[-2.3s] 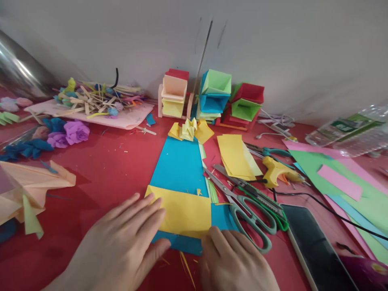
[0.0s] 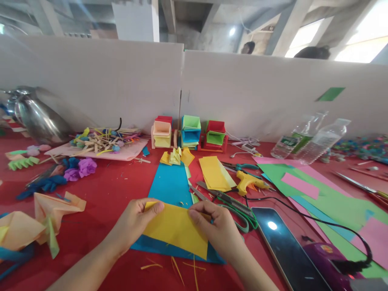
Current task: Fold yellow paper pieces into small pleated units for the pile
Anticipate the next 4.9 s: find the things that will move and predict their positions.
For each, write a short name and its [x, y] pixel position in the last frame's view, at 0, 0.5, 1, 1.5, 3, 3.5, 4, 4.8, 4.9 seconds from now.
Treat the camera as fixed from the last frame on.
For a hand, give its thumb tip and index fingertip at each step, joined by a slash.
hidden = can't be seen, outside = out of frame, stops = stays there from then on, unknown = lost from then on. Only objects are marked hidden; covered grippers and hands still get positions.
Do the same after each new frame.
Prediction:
rectangular yellow paper sheet: [177, 227] [181, 216] [186, 234] [178, 237] [174, 245] [175, 245] [168, 245] [168, 250] [168, 244]
left hand: [166, 204]/[170, 209] [169, 204]/[170, 203] [176, 214]/[181, 218] [174, 215]/[177, 225] [174, 215]/[172, 237] [176, 216]/[170, 237] [172, 211]/[164, 234] [174, 216]/[179, 227] [171, 213]/[174, 226]
right hand: [190, 210]/[188, 217] [196, 202]/[195, 212] [190, 205]/[193, 216] [185, 214]/[192, 224] [189, 206]/[191, 226] [190, 205]/[194, 226] [181, 214]/[187, 229] stops

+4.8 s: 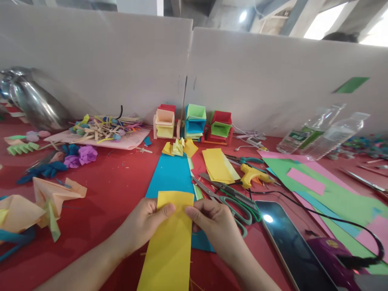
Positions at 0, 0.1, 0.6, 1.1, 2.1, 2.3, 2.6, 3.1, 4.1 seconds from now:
rectangular yellow paper sheet: [170, 239] [170, 233] [168, 234] [166, 229] [154, 203] [154, 203] [156, 205] [169, 223] [183, 190]
left hand: [177, 206]/[182, 217] [175, 203]/[177, 216] [173, 202]/[173, 213] [171, 197]/[174, 201] [157, 179]/[158, 179] [158, 180]/[159, 181] [157, 182]/[159, 185] [171, 197]/[172, 201] [176, 212]/[176, 217]
right hand: [185, 206]/[190, 220] [184, 207]/[189, 219] [181, 211]/[185, 221] [181, 216]/[184, 225] [176, 214]/[183, 223] [173, 219]/[183, 234] [175, 219]/[189, 235] [177, 213]/[187, 226] [189, 197]/[192, 211]

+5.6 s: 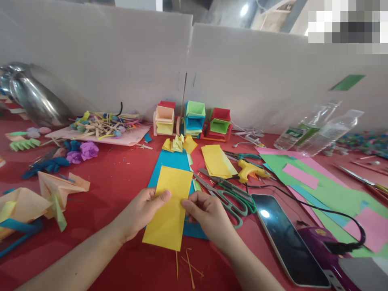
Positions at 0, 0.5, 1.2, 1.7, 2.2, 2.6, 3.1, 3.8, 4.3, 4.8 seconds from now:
rectangular yellow paper sheet: [169, 207] [168, 195] [171, 189] [177, 188] [175, 188] [171, 182] [171, 183] [172, 183] stops
left hand: [172, 192]/[180, 196] [170, 186]/[178, 189] [170, 187]/[180, 187] [176, 200]/[186, 190] [174, 194]/[182, 190] [167, 185]/[178, 181] [168, 186]/[175, 183] [171, 193]/[180, 185] [171, 191]/[180, 184] [174, 193]/[179, 181]
right hand: [181, 200]/[188, 209] [183, 200]/[185, 200] [186, 203]/[183, 205] [189, 194]/[194, 199] [186, 198]/[186, 196] [186, 201]/[187, 197] [185, 198]/[188, 207] [188, 195]/[193, 201] [186, 197]/[191, 197] [185, 196]/[192, 200]

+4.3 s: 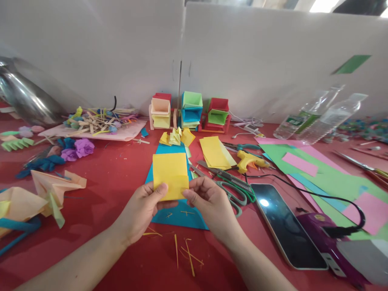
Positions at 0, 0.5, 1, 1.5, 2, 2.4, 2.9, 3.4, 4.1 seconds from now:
rectangular yellow paper sheet: [170, 176] [172, 177] [176, 185] [174, 191] [176, 184] [172, 191] [168, 189] [157, 192] [165, 212]
left hand: [169, 183]/[178, 176] [171, 186]/[177, 174] [174, 190]/[182, 184] [170, 187]/[176, 190] [171, 186]/[179, 188] [170, 187]/[174, 188] [158, 175]/[175, 181] [162, 177]/[172, 181] [175, 204]/[186, 214]
right hand: [183, 189]/[189, 189] [183, 188]/[190, 192] [188, 186]/[186, 186] [191, 189]/[186, 180] [191, 189]/[185, 180] [190, 190]/[183, 183] [185, 191]/[181, 186] [176, 201]/[168, 193] [179, 206]/[172, 188]

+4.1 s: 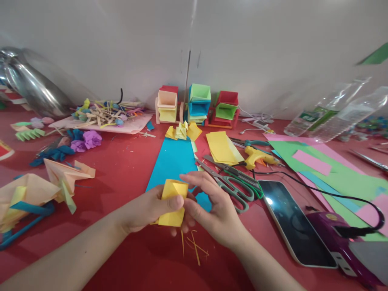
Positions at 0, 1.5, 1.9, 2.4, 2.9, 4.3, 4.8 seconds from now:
rectangular yellow paper sheet: [173, 204] [189, 201] [186, 200] [185, 202] [186, 203] [183, 205] [181, 210]
left hand: [184, 196]/[193, 206] [183, 186]/[182, 186] [181, 185]/[181, 190] [180, 186]/[183, 189] [183, 188]/[185, 191] [180, 179]/[178, 186] [177, 182]/[174, 189]
right hand: [187, 198]/[181, 180] [195, 179]/[194, 179] [195, 180]/[193, 180] [193, 182]/[191, 181] [193, 182]/[191, 186] [192, 187]/[185, 183] [191, 188]/[181, 185]

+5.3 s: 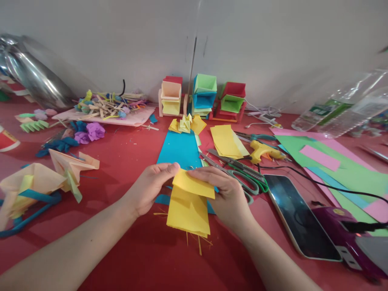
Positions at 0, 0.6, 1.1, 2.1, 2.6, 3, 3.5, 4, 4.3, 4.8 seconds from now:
rectangular yellow paper sheet: [190, 200] [185, 198] [192, 203] [190, 170] [194, 171] [196, 170] [196, 171] [196, 177] [191, 181] [192, 188]
left hand: [181, 165]/[183, 177] [187, 179]/[189, 184] [191, 182]/[194, 185] [178, 163]/[181, 170] [183, 167]/[191, 168] [190, 180]/[194, 172] [187, 176]/[193, 178] [186, 178]/[188, 181] [186, 177]/[190, 176] [187, 180]/[192, 178]
right hand: [199, 186]/[186, 174] [195, 179]/[192, 183] [196, 176]/[195, 182] [196, 181]/[194, 178] [200, 172]/[201, 174] [201, 172]/[203, 174] [200, 172]/[205, 177] [202, 174]/[206, 175] [199, 178]/[202, 178] [195, 181]/[196, 183]

